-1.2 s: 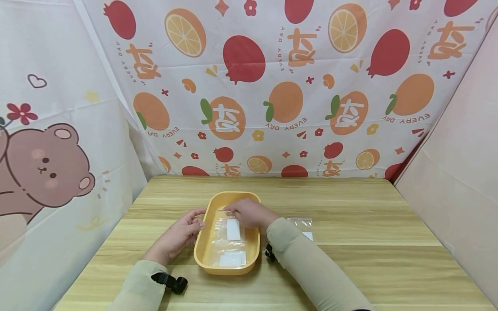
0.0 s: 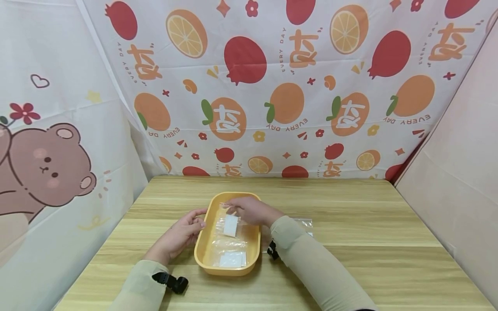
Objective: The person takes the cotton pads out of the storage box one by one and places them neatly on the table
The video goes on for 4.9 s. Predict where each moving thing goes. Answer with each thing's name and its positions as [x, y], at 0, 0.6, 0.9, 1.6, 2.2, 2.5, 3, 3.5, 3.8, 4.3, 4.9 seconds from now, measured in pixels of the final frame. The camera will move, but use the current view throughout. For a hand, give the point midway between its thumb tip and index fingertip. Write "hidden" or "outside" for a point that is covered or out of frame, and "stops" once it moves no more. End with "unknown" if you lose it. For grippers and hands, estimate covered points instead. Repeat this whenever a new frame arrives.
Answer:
small clear zip bag with cotton pad: [228, 221] [230, 221] [231, 220] [244, 214] [257, 210] [270, 210] [291, 212] [311, 215] [321, 221] [331, 231] [331, 236]
right hand: [215, 208] [216, 208] [217, 207] [230, 198] [244, 193] [257, 195] [278, 196] [298, 201] [308, 207] [315, 218] [316, 226]

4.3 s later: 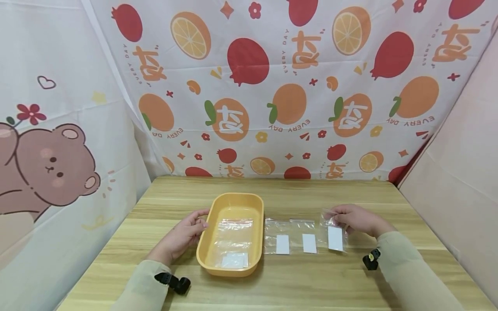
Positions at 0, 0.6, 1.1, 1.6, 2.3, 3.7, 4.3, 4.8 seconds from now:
right hand: [317, 219] [318, 227] [316, 227] [316, 224] [309, 211] [255, 208] [238, 212] [226, 217]

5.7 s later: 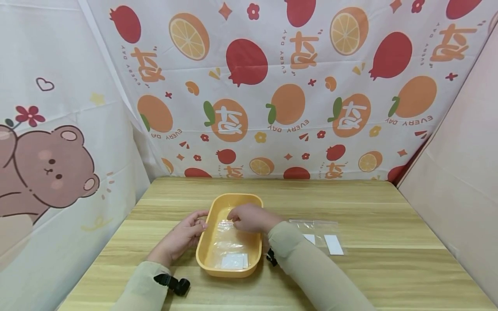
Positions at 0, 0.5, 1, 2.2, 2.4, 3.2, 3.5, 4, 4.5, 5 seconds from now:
right hand: [217, 223] [217, 226] [219, 228] [211, 232] [211, 231] [211, 224] [210, 226] [211, 221] [215, 218] [216, 215]

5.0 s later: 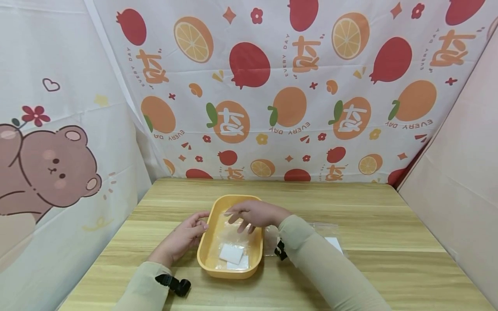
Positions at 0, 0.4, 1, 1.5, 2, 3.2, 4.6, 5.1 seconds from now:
large clear zip bag with cotton pad: [234, 238] [237, 234] [244, 225] [250, 217] [263, 209] [298, 213] [343, 233] [365, 244]
right hand: [218, 215] [219, 212] [226, 204] [234, 195] [248, 187] [284, 191] [327, 211] [348, 229]

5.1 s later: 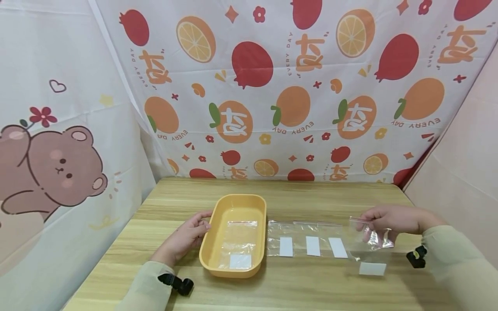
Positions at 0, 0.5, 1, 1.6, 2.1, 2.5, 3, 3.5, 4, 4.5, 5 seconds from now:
large clear zip bag with cotton pad: [370, 245] [377, 256] [372, 248] [369, 246] [367, 246] stops
right hand: [352, 230] [357, 236] [347, 229] [342, 228] [339, 228] [338, 226] [326, 215] [305, 212] [281, 212] [259, 212] [238, 217]

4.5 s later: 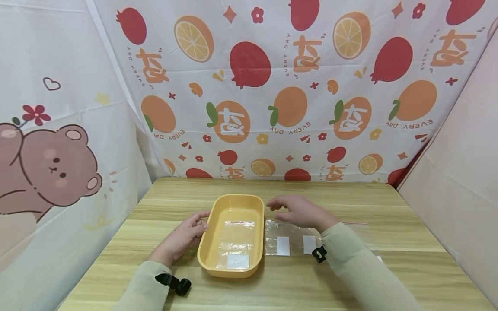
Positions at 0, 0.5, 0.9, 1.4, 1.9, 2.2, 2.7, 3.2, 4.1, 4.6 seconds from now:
clear zip bag with cotton pad: [237, 245] [237, 245] [237, 245] [237, 245] [237, 245] [236, 244] [236, 244] [235, 237] [242, 218] [255, 210]
right hand: [257, 212] [236, 217] [227, 221] [221, 227] [223, 227] [221, 224] [220, 230] [217, 222] [225, 205] [240, 197]

